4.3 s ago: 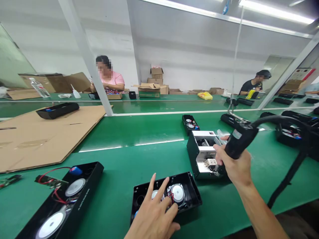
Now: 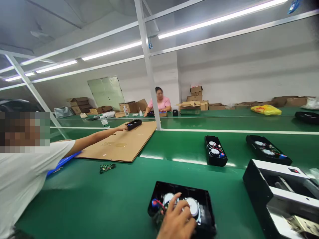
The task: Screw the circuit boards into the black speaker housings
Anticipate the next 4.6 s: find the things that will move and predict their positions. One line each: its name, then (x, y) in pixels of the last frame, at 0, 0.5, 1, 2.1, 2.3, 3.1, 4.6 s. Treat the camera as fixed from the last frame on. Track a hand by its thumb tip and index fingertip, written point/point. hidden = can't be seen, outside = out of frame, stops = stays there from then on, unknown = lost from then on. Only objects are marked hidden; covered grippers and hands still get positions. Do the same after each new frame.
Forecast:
black speaker housing: (182, 208) (199, 224) outside (216, 226) (216, 228) (215, 225) outside

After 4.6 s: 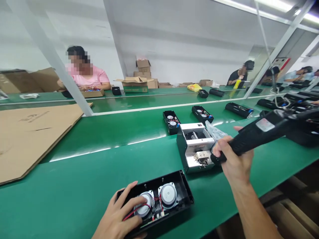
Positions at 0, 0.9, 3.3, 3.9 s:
black electric screwdriver: (252, 136) (235, 189) (215, 209) (233, 136)
left hand: (137, 226)/(137, 227) (143, 227)/(139, 229) (144, 228)/(141, 230) (147, 223)/(144, 224)
right hand: (216, 141)/(229, 131) (222, 184)/(222, 162) (168, 211)/(174, 186) (206, 137)/(214, 137)

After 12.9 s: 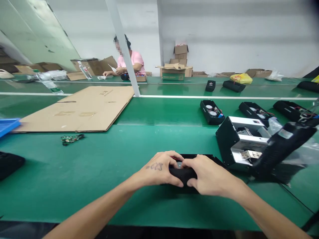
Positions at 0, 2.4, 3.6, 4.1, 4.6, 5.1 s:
black electric screwdriver: (283, 147) outside outside (307, 197) (301, 186) outside
black speaker housing: (192, 173) hidden (192, 180) (193, 180) (190, 180) (196, 177)
right hand: (193, 183)/(187, 179) (280, 130)/(291, 137) (254, 169)/(258, 164) (238, 176)/(242, 178) (258, 166)/(263, 162) (275, 133)/(286, 135)

